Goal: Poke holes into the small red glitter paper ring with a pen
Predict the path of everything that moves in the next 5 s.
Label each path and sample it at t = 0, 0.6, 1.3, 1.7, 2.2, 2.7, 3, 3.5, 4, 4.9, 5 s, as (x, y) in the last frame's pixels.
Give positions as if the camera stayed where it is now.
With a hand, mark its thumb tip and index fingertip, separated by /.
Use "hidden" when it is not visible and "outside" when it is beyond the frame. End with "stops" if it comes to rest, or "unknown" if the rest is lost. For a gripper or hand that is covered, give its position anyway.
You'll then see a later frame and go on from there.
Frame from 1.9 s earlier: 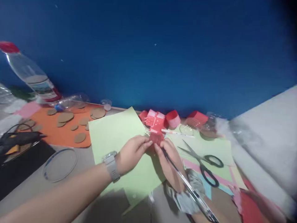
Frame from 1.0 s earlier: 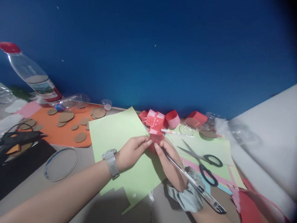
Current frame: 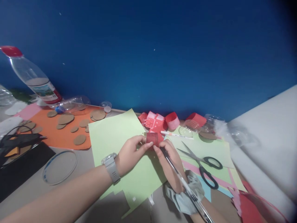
clear pen with black cap: (185, 185) (182, 182) (182, 182) (182, 184) (185, 184) (190, 183) (191, 183) (184, 184) stops
left hand: (152, 141)/(150, 146) (151, 143)/(152, 147) (150, 141)/(152, 147) (153, 144)/(154, 149) (153, 144)/(152, 151) (153, 143)/(148, 152) (153, 144)/(150, 152) (150, 140)/(149, 150) (152, 142)/(153, 149) (153, 142)/(152, 137) (154, 144)/(153, 136)
right hand: (155, 145)/(157, 150) (158, 145)/(159, 153) (157, 145)/(159, 153) (157, 145)/(159, 153) (157, 145)/(158, 154) (158, 145)/(162, 156) (158, 145)/(162, 156) (156, 146)/(158, 154) (156, 146)/(158, 153) (156, 145)/(156, 147) (157, 145)/(158, 144)

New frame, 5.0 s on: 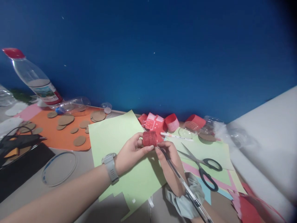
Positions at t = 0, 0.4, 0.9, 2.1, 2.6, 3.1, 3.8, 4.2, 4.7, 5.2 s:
small curled red paper ring: (150, 139) (150, 140) (146, 136) (155, 143) (154, 139) (154, 144) (155, 152) stops
clear pen with black cap: (184, 185) (183, 184) (186, 184) (189, 178) (185, 181) (195, 180) (203, 181) stops
left hand: (154, 145)/(153, 138) (155, 148)/(152, 139) (150, 138)/(147, 137) (156, 154)/(157, 153) (152, 143)/(154, 148) (152, 144)/(154, 149) (157, 158)/(153, 166) stops
right hand: (157, 146)/(158, 146) (155, 147)/(158, 146) (160, 146)/(158, 148) (163, 143)/(160, 146) (156, 146)/(157, 150) (171, 143)/(163, 143) (164, 151)/(166, 159) stops

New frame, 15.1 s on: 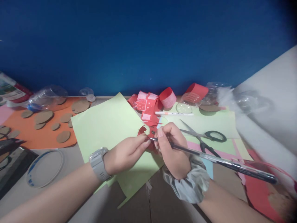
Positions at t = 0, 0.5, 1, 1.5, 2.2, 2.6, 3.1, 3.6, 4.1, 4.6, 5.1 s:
clear pen with black cap: (207, 157) (208, 157) (209, 157) (208, 157) (209, 158) (209, 158) (209, 157) (209, 156) (212, 159) (209, 172) (207, 164)

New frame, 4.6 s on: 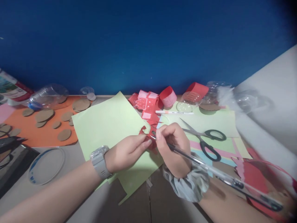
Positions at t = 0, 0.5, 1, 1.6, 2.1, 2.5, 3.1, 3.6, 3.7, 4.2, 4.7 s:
clear pen with black cap: (209, 169) (207, 162) (210, 164) (211, 158) (211, 158) (211, 157) (211, 156) (209, 157) (210, 156) (212, 155) (209, 154)
left hand: (151, 141)/(145, 151) (151, 141)/(146, 150) (151, 140)/(147, 150) (151, 140)/(151, 151) (151, 141)/(148, 151) (151, 140)/(148, 151) (151, 140)/(151, 152) stops

